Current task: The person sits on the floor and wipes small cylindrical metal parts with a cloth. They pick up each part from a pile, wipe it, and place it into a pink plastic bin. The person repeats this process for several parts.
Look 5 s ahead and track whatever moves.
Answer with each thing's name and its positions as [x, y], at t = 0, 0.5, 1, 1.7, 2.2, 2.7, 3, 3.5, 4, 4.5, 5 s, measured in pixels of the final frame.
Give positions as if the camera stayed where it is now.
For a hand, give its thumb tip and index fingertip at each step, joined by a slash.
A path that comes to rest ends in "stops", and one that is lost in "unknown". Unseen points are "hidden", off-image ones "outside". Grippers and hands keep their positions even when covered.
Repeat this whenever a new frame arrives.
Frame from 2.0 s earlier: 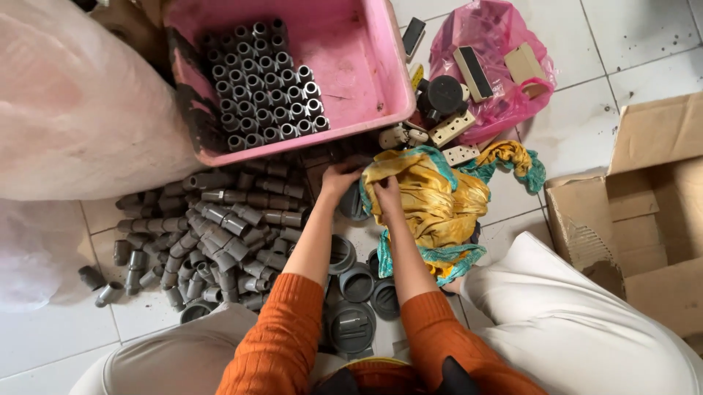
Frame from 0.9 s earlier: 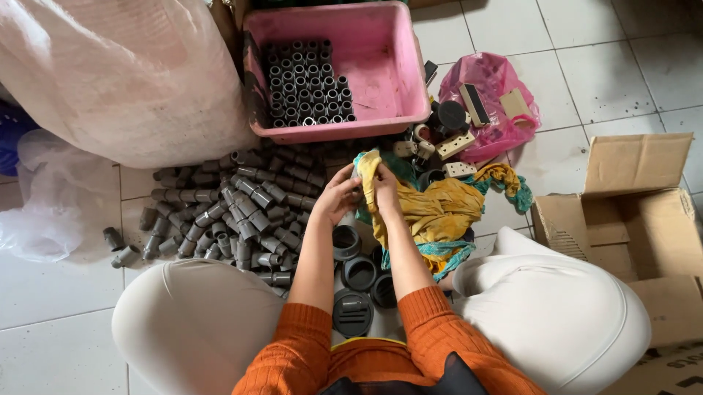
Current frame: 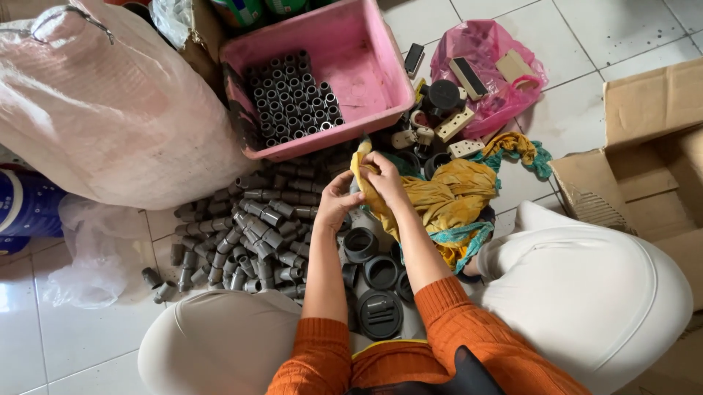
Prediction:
left hand: [368, 195]/[355, 171] [374, 214]/[355, 181] [377, 205]/[353, 165] [365, 197]/[338, 160] [355, 186]/[345, 167] [379, 204]/[343, 162] [377, 208]/[343, 166] [378, 206]/[345, 161] [378, 204]/[343, 160] stops
right hand: [357, 169]/[359, 163] [351, 184]/[354, 178] [369, 169]/[368, 165] [367, 164]/[375, 162] [354, 186]/[357, 179] [347, 182]/[347, 176] [377, 168]/[380, 164] [371, 169]/[374, 160] [364, 171]/[371, 165] [363, 173]/[362, 165] [357, 178]/[357, 170]

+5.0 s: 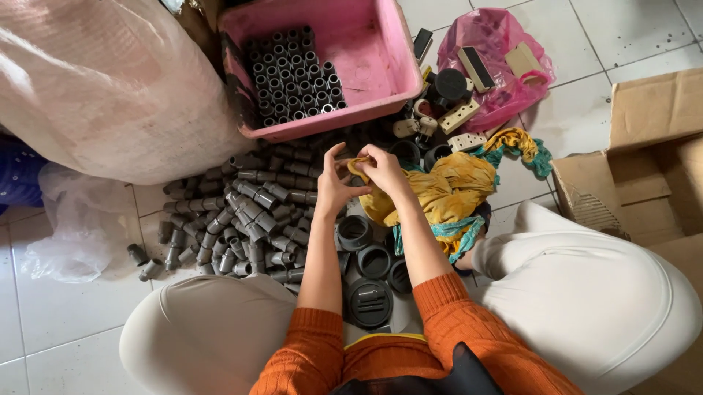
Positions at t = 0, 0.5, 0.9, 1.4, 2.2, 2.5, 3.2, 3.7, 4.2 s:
left hand: [371, 192]/[340, 145] [369, 183]/[353, 156] [375, 193]/[357, 159] [369, 186]/[350, 155] [370, 194]/[351, 165] [366, 188]/[347, 152] [372, 195]/[354, 160] [371, 193]/[350, 160] [365, 190]/[343, 151]

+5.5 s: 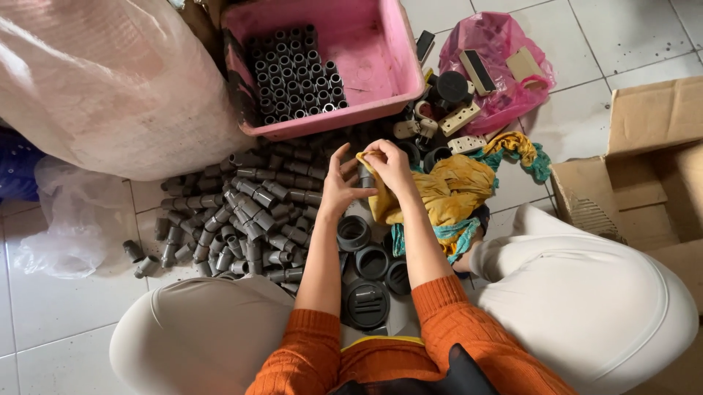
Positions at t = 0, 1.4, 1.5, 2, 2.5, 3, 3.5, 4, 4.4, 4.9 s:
small gray pipe fitting: [366, 178] [356, 175] [356, 173] [351, 165] [350, 162] [352, 154] [346, 167] [347, 183] [355, 175] [351, 174]
left hand: [381, 196]/[348, 145] [373, 189]/[352, 157] [373, 186]/[351, 154] [371, 182]/[344, 152] [351, 158]/[355, 155] [358, 162]/[352, 151] [344, 153]/[348, 150] [343, 171]/[349, 176] [354, 173]/[350, 169] [361, 171]/[347, 170]
right hand: [363, 159]/[364, 153] [354, 172]/[355, 163] [359, 170]/[360, 162] [357, 170]/[356, 160] [356, 159]/[356, 149] [362, 150]/[359, 149] [349, 161]/[346, 143] [353, 169]/[349, 163] [364, 159]/[362, 161] [366, 157]/[365, 158]

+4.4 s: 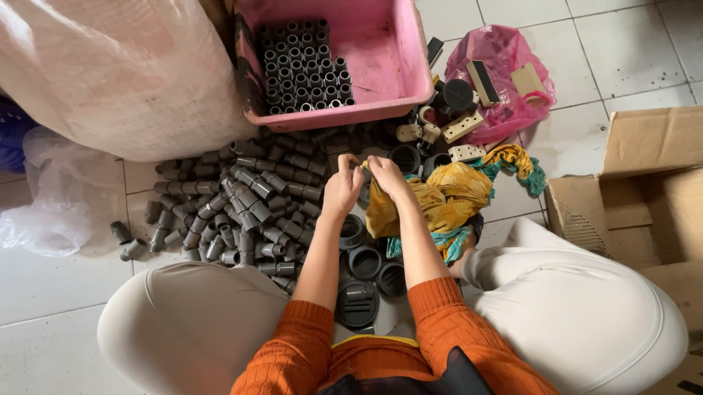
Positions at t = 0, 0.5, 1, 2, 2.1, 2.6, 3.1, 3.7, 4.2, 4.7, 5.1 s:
small gray pipe fitting: [360, 173] [356, 172] [355, 168] [359, 169] [360, 171] [363, 167] [361, 172] [351, 164] [355, 172] [350, 163] [335, 165]
left hand: [359, 171]/[355, 167] [367, 170]/[353, 168] [369, 167]/[352, 162] [364, 167]/[356, 163] [371, 181]/[364, 161] [375, 172]/[355, 147] [365, 164]/[357, 163] [354, 165]/[345, 158] [350, 161]/[347, 163] [350, 158]/[346, 158] [347, 157]/[341, 162]
right hand: [368, 158]/[365, 161] [371, 156]/[369, 158] [376, 150]/[376, 151] [374, 154]/[373, 157] [376, 152]/[373, 159] [380, 150]/[377, 155] [375, 153]/[372, 157] [393, 157]/[406, 153] [367, 172]/[369, 162] [374, 159]/[374, 153] [386, 155]/[382, 155]

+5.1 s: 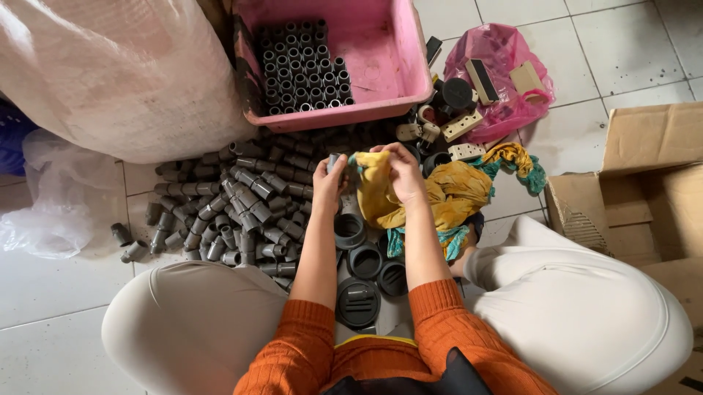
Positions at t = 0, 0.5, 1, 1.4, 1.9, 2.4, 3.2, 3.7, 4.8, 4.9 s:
small gray pipe fitting: [334, 165] [339, 163] [335, 162] [332, 160] [338, 152] [339, 159] [343, 155] [344, 151] [353, 174] [353, 172]
left hand: [346, 157]/[340, 162] [358, 166]/[346, 160] [329, 147]/[335, 156] [316, 157]/[341, 153] [327, 145]/[337, 139] [341, 158]/[333, 146] [338, 158]/[334, 138] [340, 152]/[329, 140] [355, 187]/[348, 154] [358, 184]/[347, 154]
right hand: [385, 154]/[381, 154] [380, 161]/[374, 156] [370, 161]/[372, 155] [348, 188]/[336, 172] [340, 187]/[337, 167] [345, 191]/[342, 175] [351, 183]/[348, 172] [354, 175]/[348, 167] [348, 181]/[349, 163] [350, 176]/[354, 156]

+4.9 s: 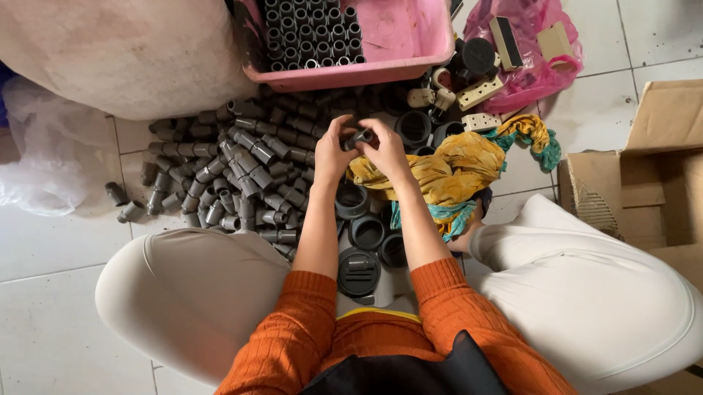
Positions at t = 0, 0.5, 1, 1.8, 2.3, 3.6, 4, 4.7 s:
yellow and teal cloth: [448, 173] [448, 173] [448, 173] [448, 171] [444, 172] [407, 172] stops
small gray pipe fitting: [357, 139] [334, 163] [337, 158] [374, 154] [370, 146] [358, 85] outside outside
left hand: [361, 152]/[351, 119] [322, 157]/[315, 147] [327, 157]/[320, 147] [358, 163]/[352, 158] [351, 150]/[354, 144] [369, 101]/[359, 73] [347, 1]/outside [327, 11]/[337, 3]
right hand: [354, 144]/[359, 121] [339, 173]/[338, 160] [338, 165]/[339, 150] [372, 152]/[378, 145] [365, 148]/[372, 137] [364, 90]/[361, 66] outside [355, 1]/outside

